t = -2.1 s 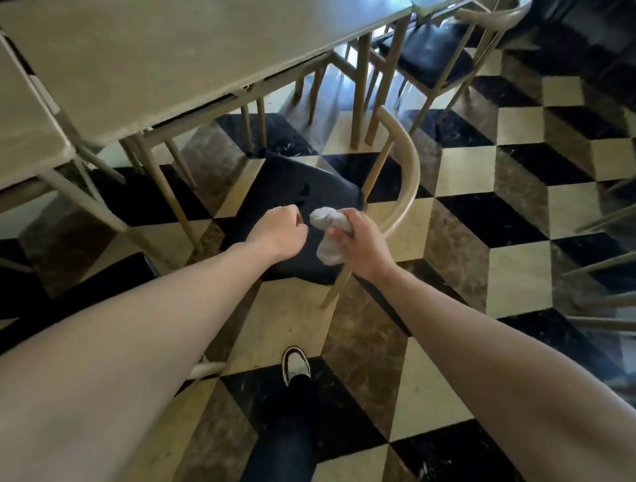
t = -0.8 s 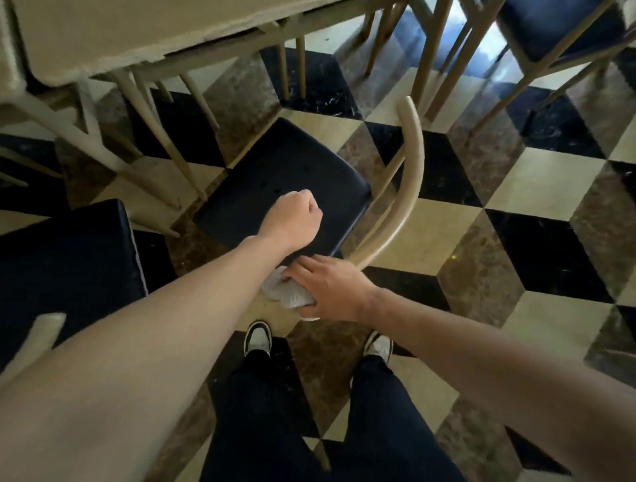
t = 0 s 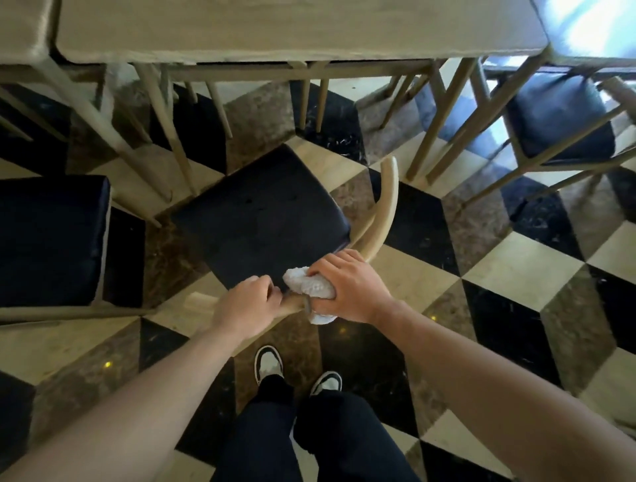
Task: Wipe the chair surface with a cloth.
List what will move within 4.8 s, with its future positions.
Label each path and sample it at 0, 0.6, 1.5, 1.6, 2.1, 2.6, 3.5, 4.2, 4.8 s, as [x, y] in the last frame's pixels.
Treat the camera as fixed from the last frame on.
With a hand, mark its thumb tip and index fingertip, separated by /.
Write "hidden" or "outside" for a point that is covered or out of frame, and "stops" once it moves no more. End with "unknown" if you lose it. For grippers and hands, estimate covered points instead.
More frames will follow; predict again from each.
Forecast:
grey cloth: [310, 290] [372, 177] [388, 164] [371, 175] [323, 174] [281, 148] [243, 168] [191, 210] [235, 222]
left hand: [281, 284]/[273, 293] [279, 282]/[274, 282] [257, 251]/[262, 257] [253, 244]/[259, 249] [235, 196]/[242, 210] [239, 185]/[230, 183] [192, 212]/[187, 211] [163, 241]/[162, 235] [195, 220]/[199, 221]
right hand: [310, 299]/[311, 275] [379, 179]/[366, 167] [364, 176]/[358, 159] [351, 191]/[340, 174] [314, 151]/[327, 152] [275, 146]/[284, 141] [236, 178]/[224, 169] [205, 218]/[180, 222] [246, 229]/[231, 240]

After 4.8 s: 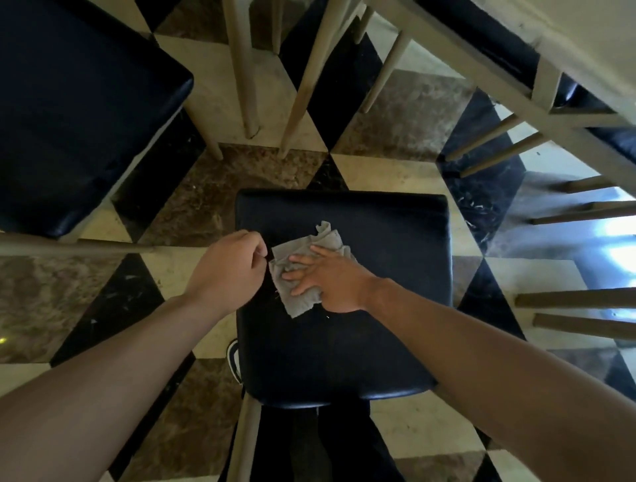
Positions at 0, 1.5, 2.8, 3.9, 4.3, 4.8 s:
grey cloth: [308, 268] [428, 260] [281, 304] [430, 323] [430, 321] [401, 357]
left hand: [260, 250]/[265, 255] [336, 256]/[345, 263] [239, 269]/[247, 274] [374, 290]/[383, 300] [371, 331]/[365, 311] [344, 350]/[339, 335]
right hand: [316, 292]/[285, 289] [421, 255]/[433, 236] [286, 327]/[267, 295] [434, 338]/[458, 321] [434, 332]/[461, 314] [397, 366]/[425, 370]

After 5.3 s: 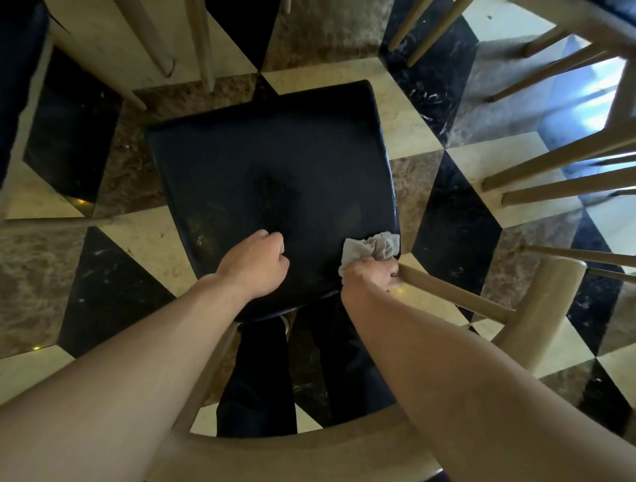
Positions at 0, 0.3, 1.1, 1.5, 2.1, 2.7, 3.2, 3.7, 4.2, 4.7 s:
grey cloth: [369, 251] [289, 256] [283, 282] [289, 280] [237, 306] [154, 166] [208, 252] [250, 120] [383, 207] [290, 136]
left hand: [280, 253]/[280, 254] [274, 244]/[272, 245] [244, 255]/[246, 259] [204, 257]/[206, 264] [173, 269]/[178, 273] [101, 234]/[100, 221] [120, 222]/[123, 217] [137, 197]/[139, 189] [253, 181]/[251, 184] [267, 145]/[251, 139]
right hand: [374, 260]/[391, 263] [299, 263]/[306, 241] [295, 289]/[274, 266] [291, 291]/[287, 269] [236, 320]/[213, 310] [145, 168]/[139, 151] [186, 290]/[187, 270] [240, 107]/[256, 94] [382, 185]/[400, 183] [288, 87]/[297, 91]

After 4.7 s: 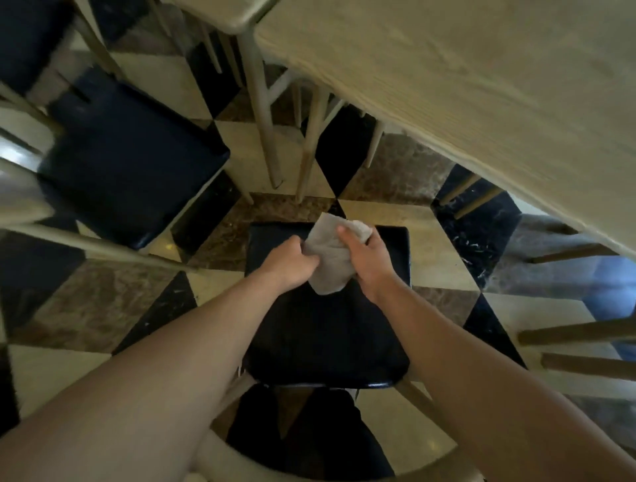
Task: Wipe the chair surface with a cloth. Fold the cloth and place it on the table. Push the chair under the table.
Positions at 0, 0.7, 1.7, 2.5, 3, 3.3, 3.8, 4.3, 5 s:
grey cloth: [333, 253] hidden hidden outside outside outside outside outside outside
left hand: [318, 255]/[310, 249] outside outside outside outside outside outside outside unknown
right hand: [338, 229]/[344, 231] outside unknown

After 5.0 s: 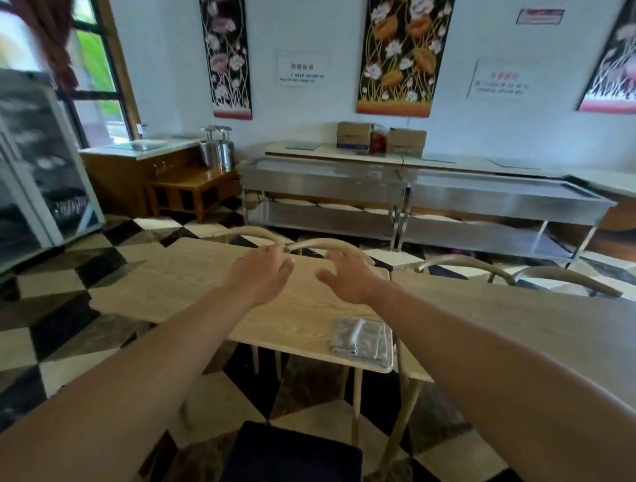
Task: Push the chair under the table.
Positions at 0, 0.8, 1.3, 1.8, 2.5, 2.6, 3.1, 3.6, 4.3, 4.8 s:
wooden chair with black seat: [111, 431] [111, 431] [111, 431] [111, 431] [111, 431] [111, 431] [107, 439] [101, 431] [123, 412] [160, 377]
left hand: [291, 255]/[279, 253] outside outside outside outside outside outside outside outside [72, 365]/[72, 365]
right hand: [315, 270]/[327, 252] outside outside outside [82, 429]/[90, 440] [83, 427]/[98, 429] [118, 416]/[153, 408] [95, 431]/[117, 435] [107, 432]/[118, 432] [160, 386]/[175, 390]

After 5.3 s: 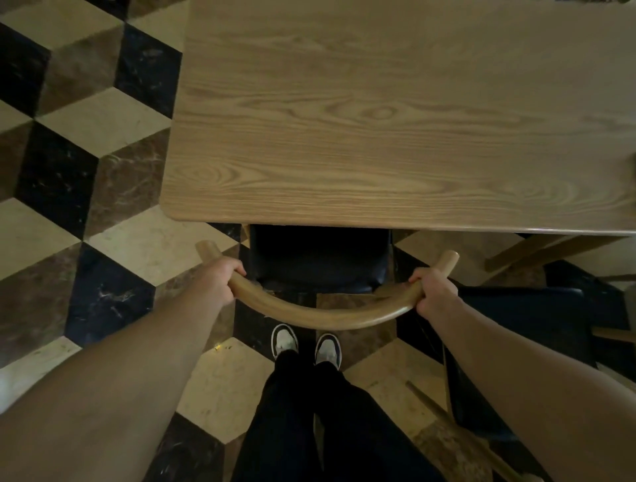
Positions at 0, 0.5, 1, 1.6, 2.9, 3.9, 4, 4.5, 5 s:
wooden chair with black seat: [318, 256] [318, 259] [317, 257] [316, 252] [308, 226] stops
wooden chair with black seat: [527, 343] [527, 343] [527, 343] [527, 343] [527, 343] [527, 343] [527, 343] [523, 365] [518, 361]
left hand: [248, 273]/[241, 271] [243, 274]/[235, 270] [239, 264]/[229, 268] [236, 275]/[235, 288] outside/[569, 480] outside outside outside outside
right hand: [406, 283]/[413, 278] [399, 284]/[409, 281] [400, 265]/[413, 275] [416, 265]/[419, 276] outside outside outside outside outside

